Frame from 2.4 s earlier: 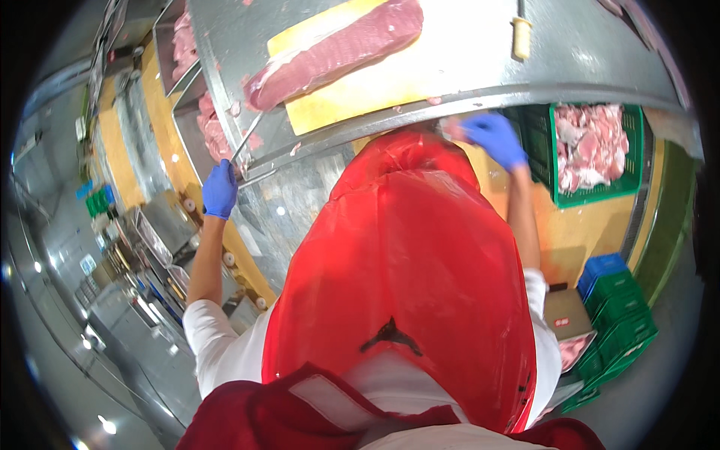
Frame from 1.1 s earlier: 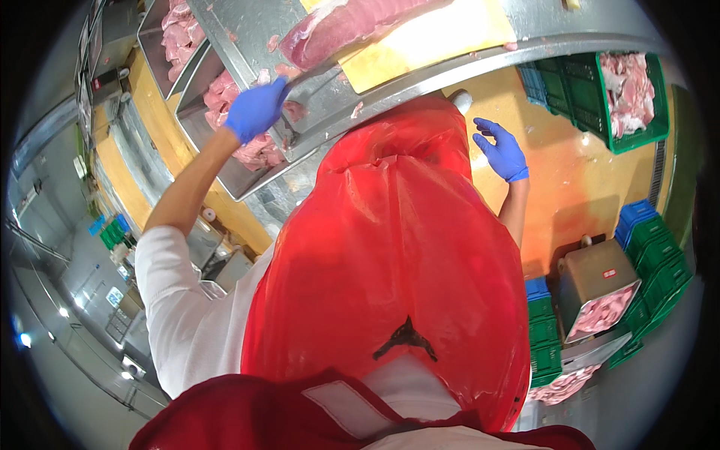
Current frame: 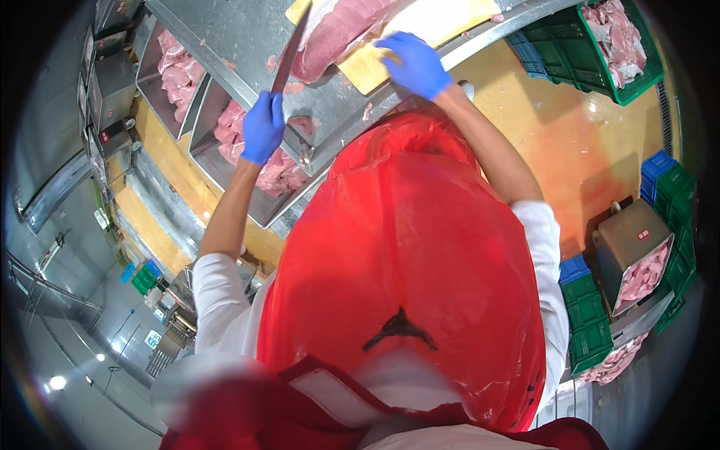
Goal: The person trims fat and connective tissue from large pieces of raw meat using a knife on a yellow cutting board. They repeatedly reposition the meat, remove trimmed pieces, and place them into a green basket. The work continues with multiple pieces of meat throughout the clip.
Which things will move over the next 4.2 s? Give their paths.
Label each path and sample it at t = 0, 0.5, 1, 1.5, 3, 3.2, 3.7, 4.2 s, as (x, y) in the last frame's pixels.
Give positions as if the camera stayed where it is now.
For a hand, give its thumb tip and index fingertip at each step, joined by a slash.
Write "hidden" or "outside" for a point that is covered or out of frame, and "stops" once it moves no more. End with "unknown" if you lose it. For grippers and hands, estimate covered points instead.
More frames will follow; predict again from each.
long black-handled knife: (286, 62) (358, 40) (300, 104) (341, 51) (302, 121) (285, 123) (284, 130) (264, 143)
large raw pork loin: (347, 20) (347, 20) (347, 20) (347, 20) (367, 7) (369, 17) (382, 59) (349, 30)
small pink meat trimming: hidden (376, 35) (373, 40) (386, 49) hidden hidden hidden hidden
left hand: (277, 100)/(274, 103) (351, 57)/(345, 54) (287, 129)/(285, 122) (331, 93)/(325, 94) (333, 140)/(333, 140) (319, 134)/(321, 134) (314, 132)/(316, 131) (297, 142)/(300, 142)
right hand: (386, 61)/(377, 47) (374, 76)/(369, 53) (374, 75)/(374, 52) (399, 31)/(405, 25) outside outside (410, 47)/(401, 48) (355, 16)/(339, 25)

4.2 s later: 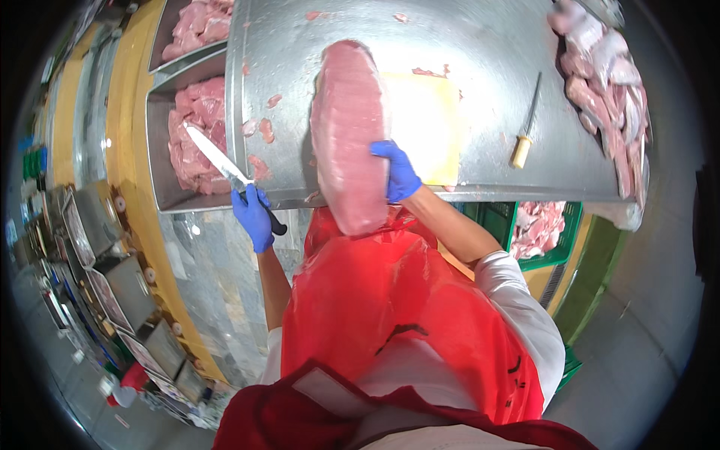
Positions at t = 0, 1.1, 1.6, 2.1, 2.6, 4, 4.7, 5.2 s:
long black-handled knife: (225, 165) (414, 49) (378, 58) (353, 24) (401, 51) (395, 68) (363, 65) (375, 73)
large raw pork loin: (351, 137) (361, 126) (361, 126) (363, 127) (365, 132) (358, 137) (360, 125) (351, 136)
left hand: (250, 185)/(251, 185) (389, 48)/(408, 43) (357, 55)/(377, 51) (346, 29)/(351, 22) (383, 52)/(380, 49) (380, 68)/(370, 67) (346, 65)/(335, 67) (365, 72)/(351, 71)
right hand: (366, 144)/(349, 132) (385, 153)/(388, 141) (438, 186)/(438, 181) (397, 65)/(417, 59) (408, 77)/(413, 74) (422, 85)/(423, 82) (406, 74)/(401, 63) (413, 87)/(414, 82)

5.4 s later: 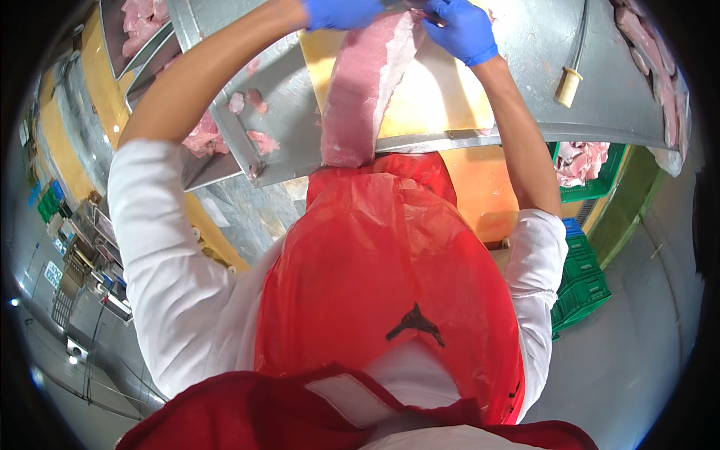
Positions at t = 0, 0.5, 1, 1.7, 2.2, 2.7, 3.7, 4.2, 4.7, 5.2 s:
long black-handled knife: (394, 3) hidden hidden hidden (348, 72) (350, 93) (323, 126) (324, 149) (331, 166) (333, 159)
long strip of fat and membrane: (417, 19) (417, 32) (415, 58) (425, 98) (426, 129) (426, 154) (449, 190) (465, 213) (491, 225) (564, 261)
left hand: (372, 14)/(353, 12) (351, 22)/(336, 20) (350, 38)/(330, 33) (335, 58)/(323, 48) (309, 79)/(299, 71) (320, 106)/(305, 96) (306, 137)/(292, 127) (310, 163)/(294, 156) (310, 184)/(297, 178) (313, 203)/(295, 199)
right hand: (422, 13)/(433, 14) (417, 35)/(434, 40) (419, 78)/(426, 73) (431, 128)/(435, 125) (432, 158)/(439, 157) (432, 194)/(437, 194) (457, 224)/(468, 228) (475, 238)/(486, 246) (511, 240)/(520, 252) (585, 306)/(589, 311)

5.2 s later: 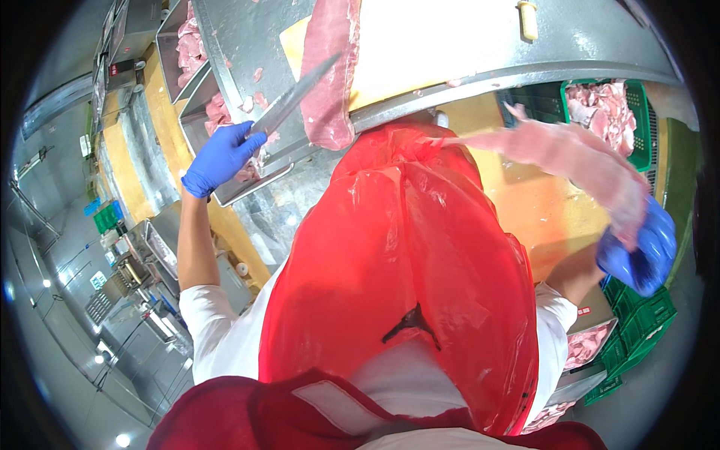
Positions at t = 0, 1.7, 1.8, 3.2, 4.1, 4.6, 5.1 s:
long black-handled knife: (283, 105) (313, 77) (311, 74) (316, 52) (337, 7) (337, 115) (321, 92)
small fatty meat scrap: hidden (489, 124) (489, 124) (591, 150) hidden hidden hidden
left hand: (264, 137)/(257, 142) (316, 82)/(316, 70) (309, 80)/(307, 67) (325, 96)/(311, 76) (330, 36)/(332, 9) (329, 156)/(324, 127) (333, 138)/(312, 112)
right hand: (635, 225)/(646, 231) (461, 161)/(464, 164) (463, 156)/(468, 159) (583, 150)/(598, 144) (481, 148)/(482, 127) (475, 155)/(470, 139) (342, 32)/(354, 19)

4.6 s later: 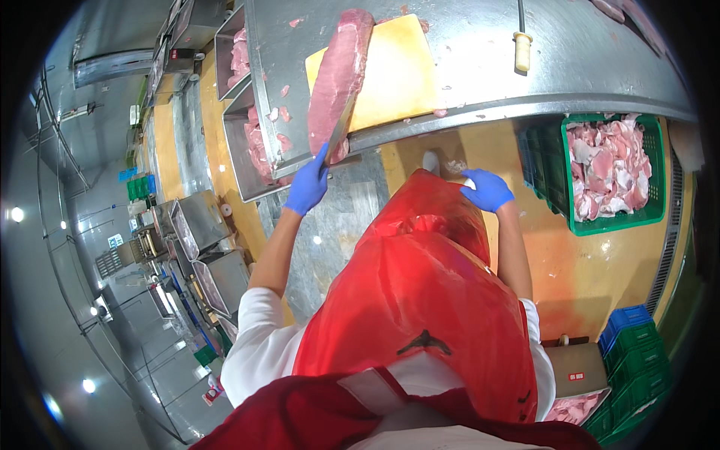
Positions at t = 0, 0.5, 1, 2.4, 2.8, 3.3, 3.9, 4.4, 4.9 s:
long black-handled knife: (336, 133) (321, 110) (349, 43) (348, 73) (340, 72) (343, 98) (364, 46) (341, 111) (309, 132)
left hand: (324, 167)/(324, 141) (325, 150)/(312, 126) (344, 79)/(341, 56) (337, 107)/(339, 81) (324, 107)/(329, 80) (331, 125)/(336, 99) (355, 76)/(356, 53) (330, 149)/(333, 120) (305, 176)/(299, 148)
right hand: (461, 187)/(461, 171) (358, 61)/(371, 50) (369, 58)/(376, 57) (397, 70)/(396, 66) (398, 70)/(397, 67) (395, 68)/(395, 64) (389, 79)/(388, 75) (388, 73)/(388, 68) (379, 79)/(365, 70)

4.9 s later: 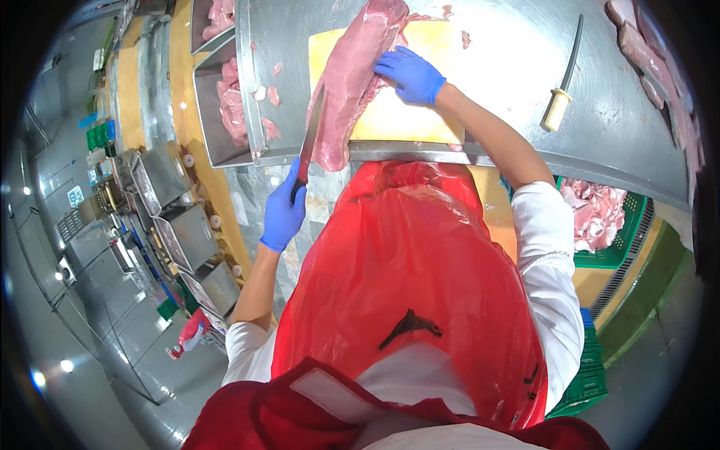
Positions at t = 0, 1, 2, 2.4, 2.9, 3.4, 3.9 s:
long black-handled knife: (309, 141) (394, 52) (324, 164) (322, 174) (318, 153) (285, 199) (277, 151)
large raw pork loin: (350, 77) (346, 83) (346, 83) (346, 83) (346, 83) (343, 81) (334, 89)
thin pink meat strip: (388, 62) (409, 58) (441, 111) (610, 198) hidden hidden hidden
left hand: (303, 190)/(298, 159) (380, 92)/(381, 63) (308, 203)/(318, 174) (310, 215)/(314, 184) (323, 192)/(311, 164) (313, 224)/(289, 212) (296, 181)/(277, 165)
right hand: (394, 82)/(380, 68) (397, 91)/(406, 86) (434, 128)/(442, 128) (605, 212)/(605, 205) (553, 185)/(566, 182) (352, 137)/(346, 118) (354, 138)/(359, 126)

